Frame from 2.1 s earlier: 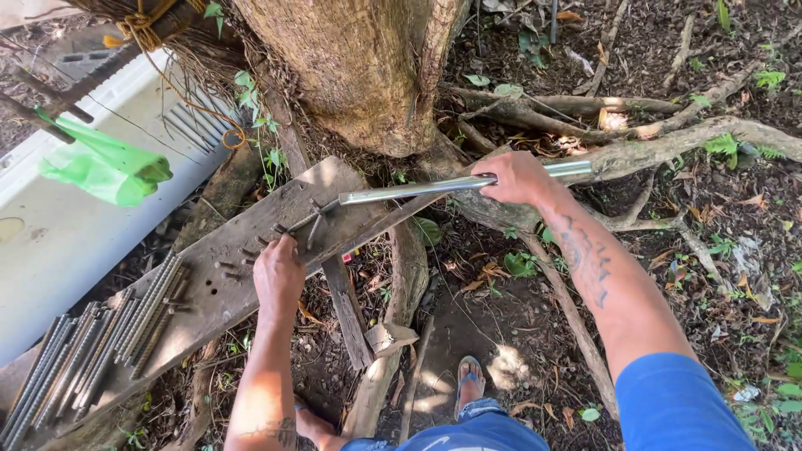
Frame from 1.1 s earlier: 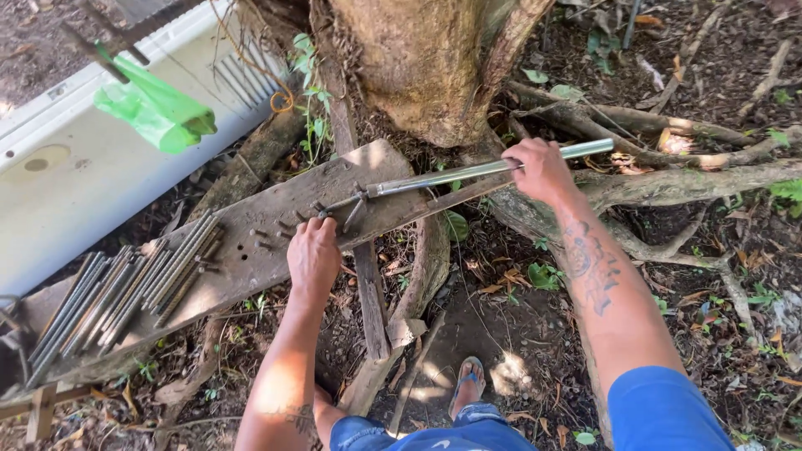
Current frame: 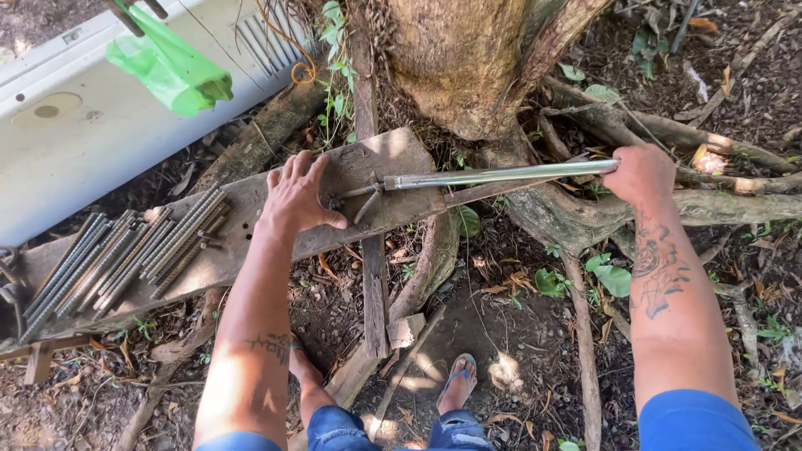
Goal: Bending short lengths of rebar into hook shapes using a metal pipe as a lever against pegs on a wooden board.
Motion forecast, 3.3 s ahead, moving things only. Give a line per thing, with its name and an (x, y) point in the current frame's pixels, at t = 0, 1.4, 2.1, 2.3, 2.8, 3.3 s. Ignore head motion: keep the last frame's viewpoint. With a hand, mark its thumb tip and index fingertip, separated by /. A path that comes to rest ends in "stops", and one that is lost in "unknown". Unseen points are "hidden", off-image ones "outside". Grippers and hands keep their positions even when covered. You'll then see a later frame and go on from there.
shiny metal pipe: (516, 173) (504, 214) (518, 212) (527, 209) (513, 251) (484, 279)
bent rebar hook: (357, 192) (353, 181) (358, 175) (370, 158) (382, 139) (385, 156)
left hand: (341, 236)/(323, 154) (335, 220)/(327, 129) (340, 216)/(334, 125) (343, 209)/(338, 118) (358, 180)/(346, 91) (360, 196)/(349, 101)
right hand: (606, 171)/(614, 168) (610, 241)/(614, 248) (616, 249)/(620, 264) (629, 253)/(627, 273) (576, 340)/(593, 354) (520, 380)/(538, 392)

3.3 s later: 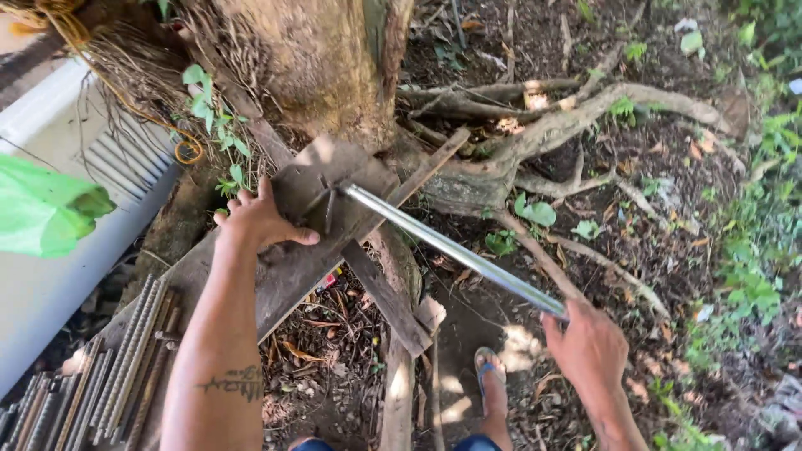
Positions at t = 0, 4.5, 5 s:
shiny metal pipe: (461, 254) (345, 316) (340, 321)
bent rebar hook: (317, 199) (284, 213) (284, 213)
left hand: (313, 244)/(258, 170) (361, 396)/(331, 375) (356, 388)/(334, 380)

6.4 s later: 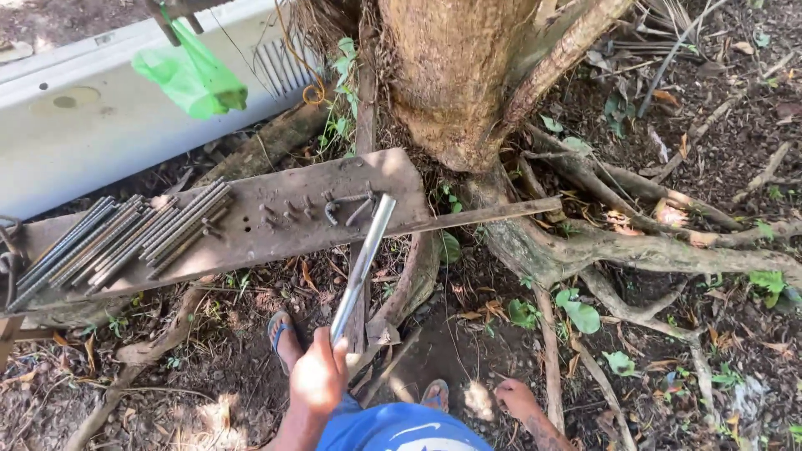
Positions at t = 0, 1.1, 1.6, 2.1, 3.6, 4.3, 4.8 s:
shiny metal pipe: (358, 276) (334, 293) (333, 294) (321, 312) (359, 305) (350, 297) (342, 285)
left hand: (340, 342)/(331, 340) (325, 346)/(325, 344) (328, 346)/(329, 341) (314, 346)/(326, 359) (368, 328)/(362, 320) (359, 331)/(349, 320) (333, 342)/(319, 316)
right hand: (496, 392)/(495, 394) (468, 374)/(467, 375) (483, 396)/(482, 396) (465, 373)/(464, 374) (485, 387)/(483, 385) (427, 328)/(423, 330) (356, 252)/(353, 260)

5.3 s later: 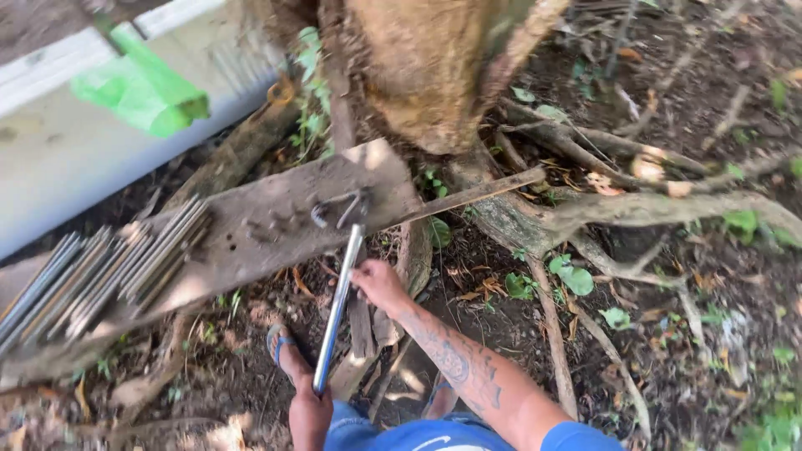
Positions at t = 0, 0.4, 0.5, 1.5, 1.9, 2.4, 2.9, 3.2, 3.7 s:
shiny metal pipe: (337, 313) (345, 313) (344, 307) (316, 345) (314, 333) (312, 332) (313, 335) (314, 326) (308, 336)
left hand: (327, 384)/(314, 381) (329, 388)/(317, 370) (325, 387)/(312, 368) (331, 429)/(318, 416) (335, 420)/(328, 415) (331, 418)/(319, 409) (337, 417)/(326, 412) stops
right hand: (352, 275)/(352, 279) (360, 270)/(362, 276) (361, 268)/(364, 274) (359, 203)/(357, 200) (361, 201)/(358, 202) (352, 208)/(354, 198) (352, 212)/(354, 190) (349, 211)/(346, 189) (348, 209)/(345, 195)

